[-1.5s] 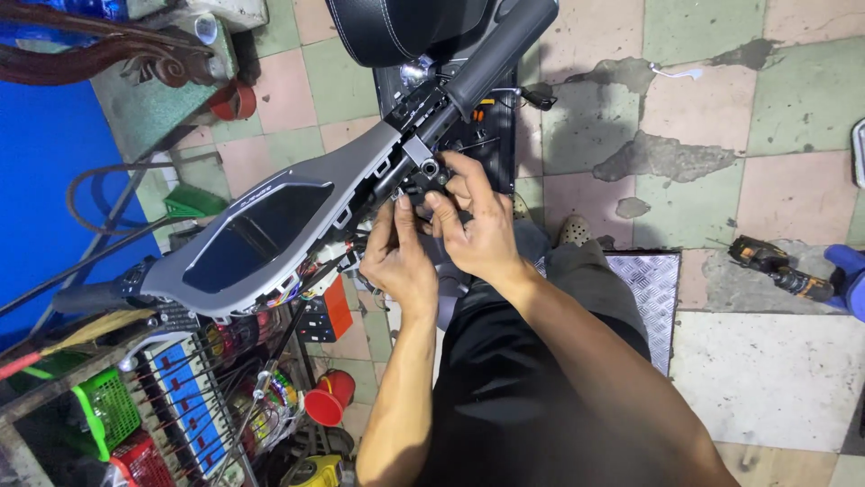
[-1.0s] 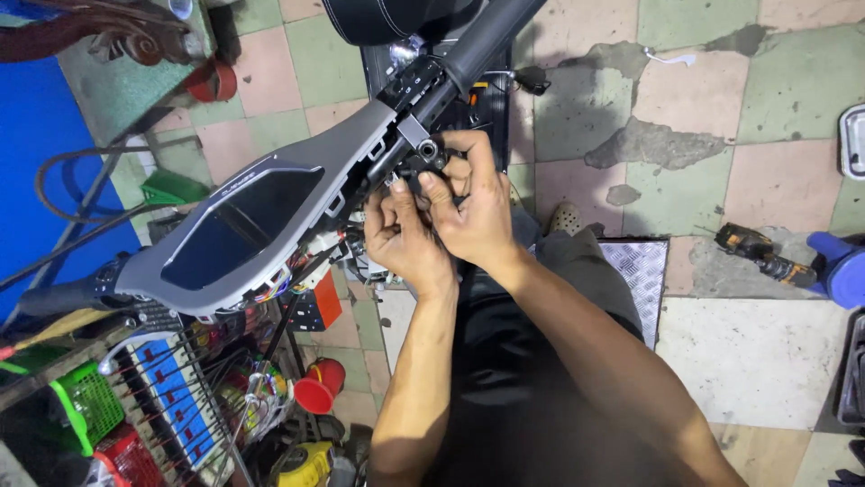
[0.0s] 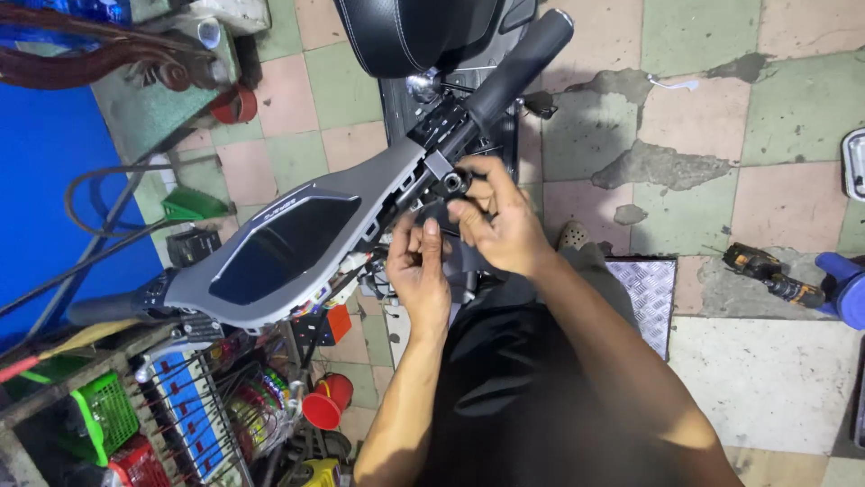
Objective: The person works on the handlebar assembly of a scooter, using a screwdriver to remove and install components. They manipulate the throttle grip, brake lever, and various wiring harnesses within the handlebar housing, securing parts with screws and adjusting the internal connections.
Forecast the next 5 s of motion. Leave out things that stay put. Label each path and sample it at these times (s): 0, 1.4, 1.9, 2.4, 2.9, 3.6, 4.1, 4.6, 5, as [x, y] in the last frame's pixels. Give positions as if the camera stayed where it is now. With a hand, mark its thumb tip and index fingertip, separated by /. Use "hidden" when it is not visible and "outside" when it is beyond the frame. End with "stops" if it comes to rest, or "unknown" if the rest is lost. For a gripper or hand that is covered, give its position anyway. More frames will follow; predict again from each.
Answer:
scooter handlebar with grey display housing: [295, 243] [266, 244] [261, 250] [232, 303] [260, 232] [283, 204] [277, 189] [285, 208] [276, 237]
left hand: [432, 225]/[421, 212] [395, 283]/[384, 265] [394, 295]/[382, 300] [352, 318]/[362, 315] [423, 327]/[369, 307] [411, 332]/[371, 317] [398, 344]/[375, 308] [396, 335]/[394, 327] [403, 319]/[396, 323]
right hand: [455, 205]/[460, 171] [466, 351]/[428, 292] [464, 370]/[431, 291] [450, 370]/[423, 343] [434, 310]/[407, 254] [441, 313]/[411, 231] [451, 312]/[417, 235] [448, 312]/[411, 235] [445, 322]/[404, 241]

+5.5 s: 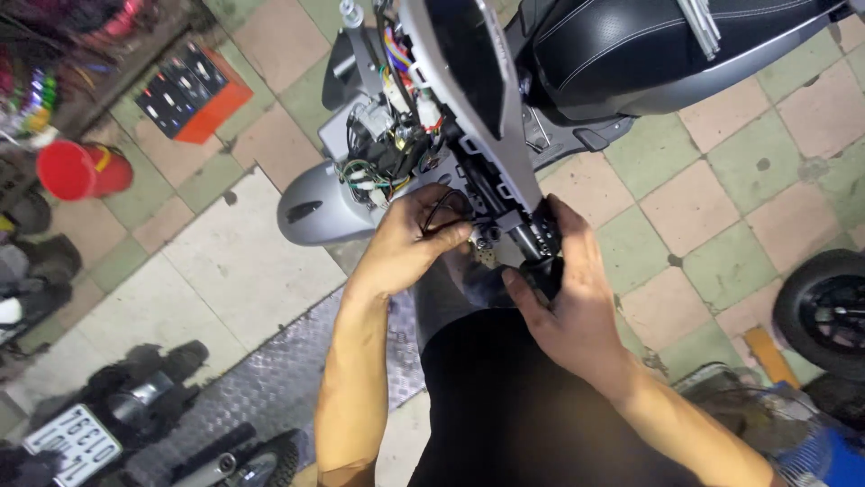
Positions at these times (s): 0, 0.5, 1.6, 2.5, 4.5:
scooter handlebar with grey display housing: [462, 68] [465, 52] [486, 107] [499, 203] [530, 256]
left hand: [472, 229]/[458, 229] [486, 242]/[480, 235] [470, 231]/[466, 224] [472, 235]/[462, 229] [454, 234]/[434, 240]
right hand: [512, 271]/[554, 203] [512, 281]/[557, 202] [540, 285]/[550, 217] [555, 299]/[544, 232] [543, 294]/[539, 275]

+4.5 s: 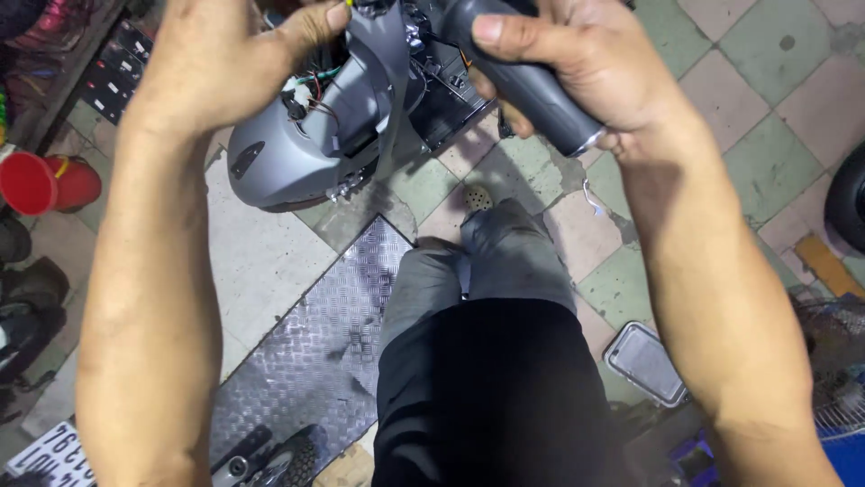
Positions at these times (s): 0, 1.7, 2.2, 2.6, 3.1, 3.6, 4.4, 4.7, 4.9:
orange and black screwdriver: hidden [463, 57] [460, 55] [617, 248] [475, 163] [409, 102] [417, 131] [419, 138] [384, 96]
scooter handlebar with grey display housing: [459, 14] outside outside outside outside outside outside outside outside
left hand: [341, 18]/[308, 29] [388, 370]/[392, 393] unknown
right hand: [476, 34]/[475, 33] [473, 100]/[470, 84] [455, 68]/[460, 61] [629, 240]/[592, 207] [489, 221]/[490, 242] [381, 162]/[423, 150] [364, 140]/[374, 156] [355, 138]/[373, 163] [356, 122]/[370, 146]

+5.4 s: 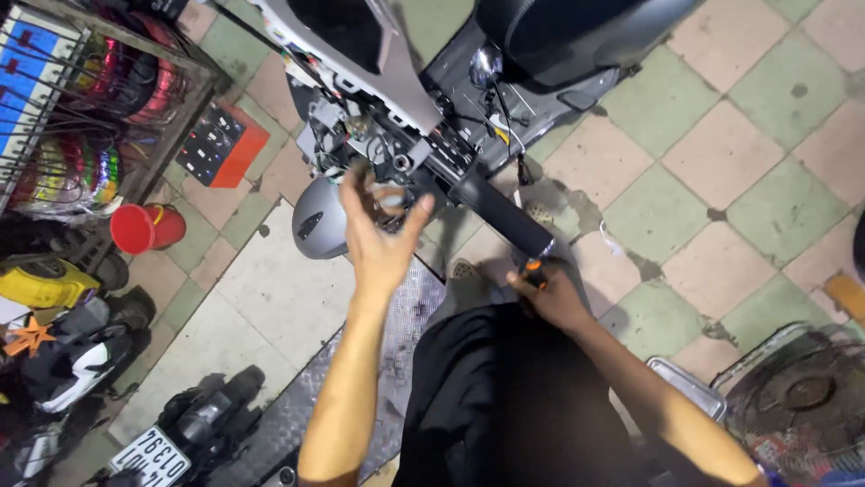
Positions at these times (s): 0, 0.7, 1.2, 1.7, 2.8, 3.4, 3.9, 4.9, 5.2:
orange and black screwdriver: [532, 265] [545, 304] [286, 166] [304, 238] [521, 212] [519, 208] [525, 214] stops
scooter handlebar with grey display housing: [345, 30] [331, 46] [356, 41] [382, 39] [333, 23] [345, 21] [358, 19] [381, 27] [378, 26]
small black switch with thin wire: hidden hidden hidden hidden [365, 150] [378, 155] [390, 152] [381, 169] [370, 166]
left hand: [429, 195]/[364, 165] [402, 200]/[369, 155] [401, 193]/[401, 166] [399, 189]/[402, 162] [368, 158]/[375, 189] [372, 153]/[379, 184] [384, 150]/[391, 176] [377, 178]/[393, 174] [366, 177]/[378, 162]
right hand: [509, 281]/[517, 284] [525, 325]/[549, 319] [230, 116]/[317, 177] [290, 194]/[346, 247] [474, 205]/[508, 203] [476, 204]/[498, 200] [482, 203]/[505, 199] [492, 206]/[516, 201] [488, 207]/[513, 203]

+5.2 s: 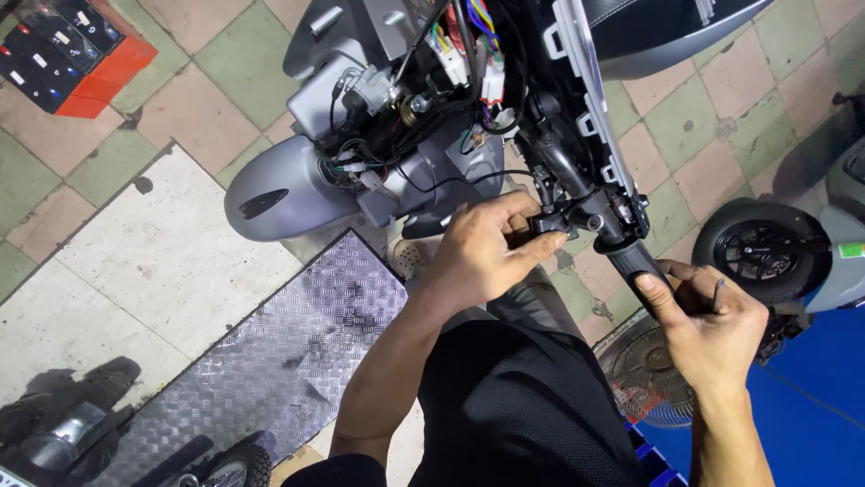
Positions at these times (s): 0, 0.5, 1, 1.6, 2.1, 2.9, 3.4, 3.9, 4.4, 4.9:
scooter handlebar with grey display housing: [570, 47] [565, 53] [566, 54] [562, 51] [558, 54] [552, 44] [554, 34] stops
small black switch with thin wire: [546, 223] [549, 227] [551, 228] [551, 226] [552, 225] [544, 222] [538, 221] [540, 221] [545, 223] [532, 212]
left hand: [561, 245]/[538, 213] [592, 251]/[541, 208] [588, 235]/[544, 227] [589, 236]/[577, 234] [594, 235]/[587, 247] [579, 241]/[567, 221] [571, 239]/[555, 245] [573, 238]/[547, 254] [579, 240]/[569, 246] [556, 226]/[553, 241]

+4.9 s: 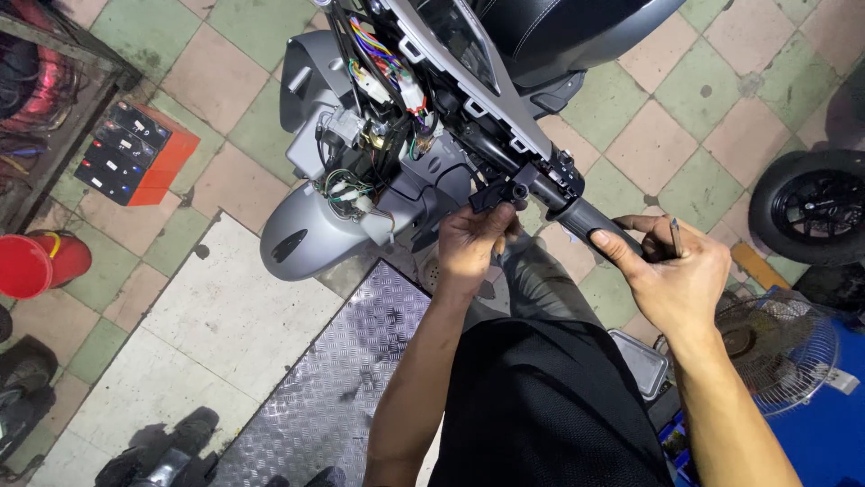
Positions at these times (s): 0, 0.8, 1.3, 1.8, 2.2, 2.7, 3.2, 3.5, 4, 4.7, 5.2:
orange and black screwdriver: [668, 248] [663, 251] [667, 246] [668, 242] [639, 287] [528, 257] [495, 238] [482, 240] [491, 252] [505, 254] [523, 270]
scooter handlebar with grey display housing: [457, 41] [454, 46] [454, 44] [454, 42] [450, 39] [432, 14] [428, 12] [431, 15] [428, 18] [422, 36] [418, 36]
small black switch with thin wire: [487, 199] [487, 192] [481, 192] [483, 189] [461, 180] [470, 176] [476, 171] [478, 174] [485, 177] [487, 187] [483, 181]
left hand: [509, 207]/[515, 221] [478, 180]/[506, 227] [484, 199]/[492, 207] [490, 198]/[492, 213] [450, 200]/[452, 189] [474, 174]/[475, 168] [478, 176]/[475, 182] [480, 177]/[474, 180] [480, 181]/[474, 182] [481, 180]/[475, 195] [481, 183]/[476, 193]
right hand: [600, 231]/[624, 221] [596, 236]/[623, 224] [599, 233]/[626, 222] [599, 230]/[623, 219] [581, 265]/[607, 244] [506, 218]/[501, 236] [492, 192]/[482, 212] [490, 198]/[488, 197] [497, 208]/[488, 211] [522, 210]/[496, 215] [506, 233]/[504, 222]

